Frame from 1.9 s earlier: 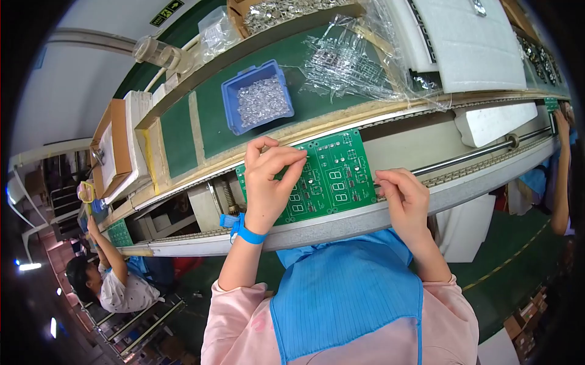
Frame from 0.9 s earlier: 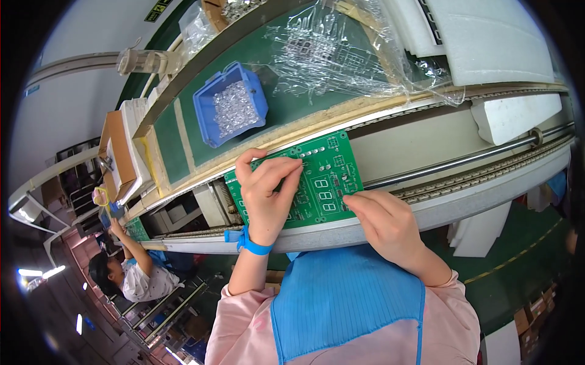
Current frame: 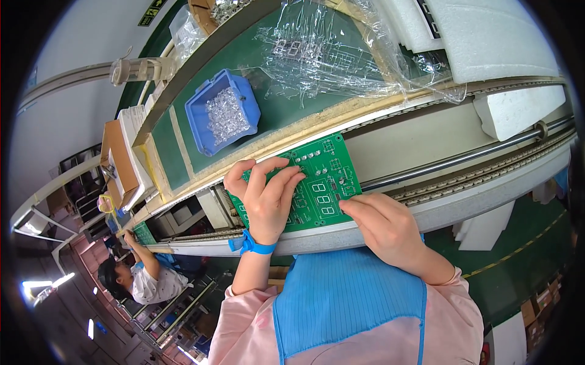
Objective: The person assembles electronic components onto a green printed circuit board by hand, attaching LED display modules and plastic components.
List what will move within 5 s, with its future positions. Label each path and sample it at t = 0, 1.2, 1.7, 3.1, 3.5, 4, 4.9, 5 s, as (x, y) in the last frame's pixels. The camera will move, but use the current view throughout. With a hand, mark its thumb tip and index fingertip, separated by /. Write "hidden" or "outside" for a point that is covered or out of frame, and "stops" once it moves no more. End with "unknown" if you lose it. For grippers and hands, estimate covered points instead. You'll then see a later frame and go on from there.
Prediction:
green printed circuit board panel: (292, 184) (292, 184) (292, 184) (292, 188) (290, 190) (294, 186) (307, 185) (307, 185)
small clear LED: hidden hidden hidden hidden hidden (395, 191) (346, 203) (335, 213)
left hand: (297, 176)/(294, 170) (296, 174)/(294, 171) (295, 176)/(297, 168) (309, 205)/(275, 177) (278, 216)/(254, 198) (282, 218)/(262, 193) (317, 226)/(306, 204) (318, 235)/(310, 218)
right hand: (357, 220)/(345, 202) (352, 215)/(345, 198) (352, 217)/(344, 199) (389, 205)/(385, 202) (397, 200)/(391, 198) (406, 197)/(397, 190) (348, 205)/(344, 193) (337, 215)/(335, 205)

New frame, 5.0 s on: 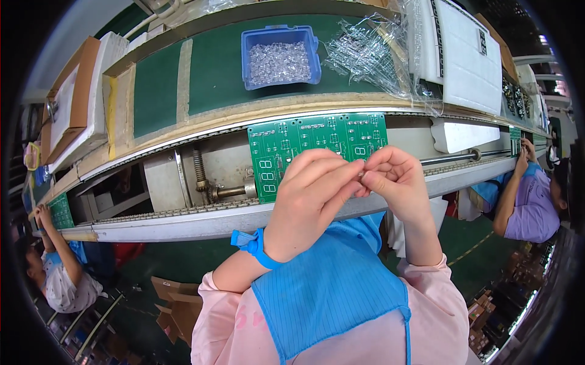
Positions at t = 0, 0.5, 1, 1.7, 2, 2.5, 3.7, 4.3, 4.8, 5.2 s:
small clear LED: (363, 172) (367, 160) (360, 151) (360, 140) (360, 139) (358, 139) hidden hidden hidden hidden
small clear LED: hidden (323, 174) (316, 177) (318, 178) (318, 177) (319, 177) (297, 140) stops
left hand: (352, 189)/(358, 166) (317, 182)/(320, 170) (306, 189)/(311, 173) (308, 190)/(312, 175) (308, 189)/(312, 176) (309, 190)/(313, 175) (290, 145)/(292, 136) stops
right hand: (365, 174)/(364, 165) (367, 164)/(362, 156) (366, 159)/(360, 145) (370, 145)/(369, 121) (366, 144)/(377, 120) (366, 143)/(375, 125) (337, 195)/(334, 175) stops

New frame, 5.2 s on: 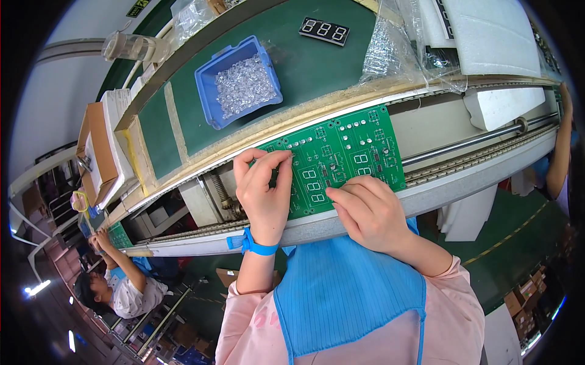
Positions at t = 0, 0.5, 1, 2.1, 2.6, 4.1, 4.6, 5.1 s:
small clear LED: hidden hidden hidden hidden hidden (334, 147) (334, 152) (336, 159)
left hand: (288, 160)/(287, 154) (287, 161)/(288, 154) (289, 161)/(289, 151) (293, 157)/(289, 141) (238, 115)/(236, 101) (305, 193)/(303, 189) stops
right hand: (342, 206)/(331, 190) (342, 206)/(330, 191) (342, 205)/(331, 190) (340, 199)/(334, 187) (317, 122)/(303, 117) (336, 151)/(330, 143) (343, 157)/(333, 153) (344, 161)/(344, 160)

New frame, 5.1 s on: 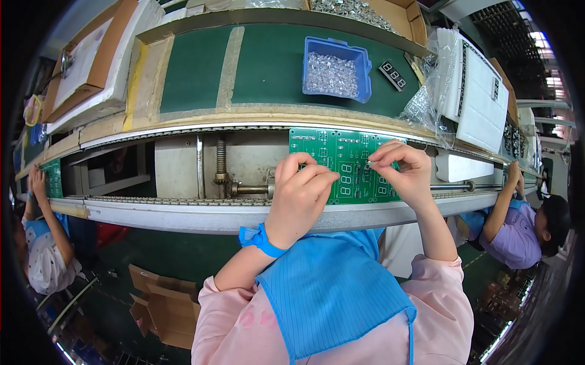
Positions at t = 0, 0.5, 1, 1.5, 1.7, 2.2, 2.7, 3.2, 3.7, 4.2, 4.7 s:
small clear LED: (369, 163) (364, 156) (359, 156) hidden hidden hidden hidden hidden hidden hidden hidden
small clear LED: (338, 176) (340, 176) (337, 175) (334, 175) (339, 176) (336, 160) (337, 156) (338, 155) (342, 156) hidden hidden
small clear LED: hidden hidden hidden hidden hidden hidden hidden hidden hidden (383, 140) (391, 172)
right hand: (373, 166)/(379, 165) (372, 160)/(377, 161) (369, 161)/(372, 162) (374, 139)/(374, 136) (347, 92)/(347, 86) (335, 74)/(336, 75) (332, 71)/(332, 65) (328, 75)/(325, 67) (333, 79)/(332, 73) (389, 146)/(386, 138) (392, 176)/(393, 170)

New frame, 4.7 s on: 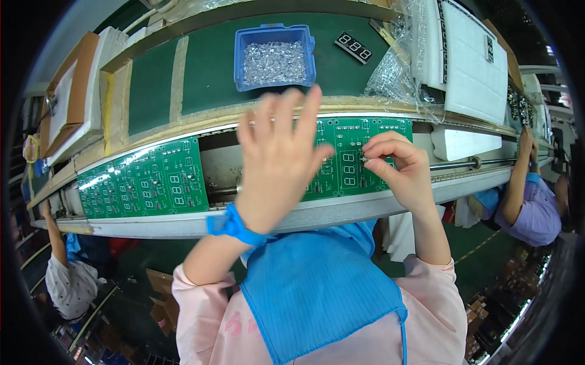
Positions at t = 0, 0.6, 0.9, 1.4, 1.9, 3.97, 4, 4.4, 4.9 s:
small clear LED: (364, 159) (360, 156) (358, 146) (349, 146) (347, 143) hidden hidden hidden hidden
small clear LED: hidden hidden hidden hidden (289, 126) (286, 143) stops
left hand: (317, 146)/(317, 94) (262, 62)/(265, 56) (259, 53)/(268, 47) (255, 56)/(264, 49) (277, 134)/(282, 125) (281, 151)/(279, 136) (280, 151)/(279, 136) (278, 145)/(281, 137) (277, 146)/(279, 141)
right hand: (366, 164)/(366, 157) (362, 160)/(362, 154) (362, 150)/(362, 144) (355, 148)/(352, 143) (354, 145)/(352, 137) (322, 95)/(316, 88) (326, 103)/(320, 96) (332, 171)/(335, 163) (305, 227)/(305, 218)

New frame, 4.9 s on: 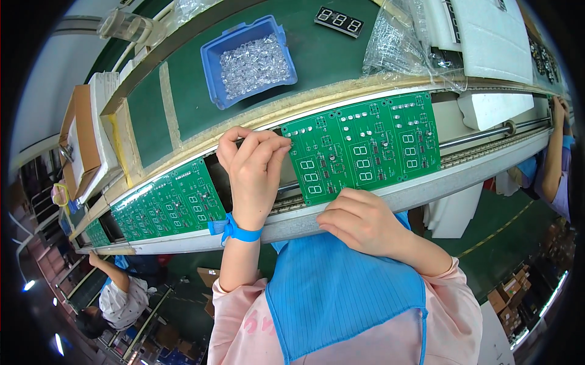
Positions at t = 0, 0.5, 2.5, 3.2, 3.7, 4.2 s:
right hand: (326, 228)/(324, 220) (324, 224)/(326, 219) (381, 130)/(377, 126) (378, 132)/(375, 127) (377, 135)/(377, 134) (371, 142)/(370, 138)

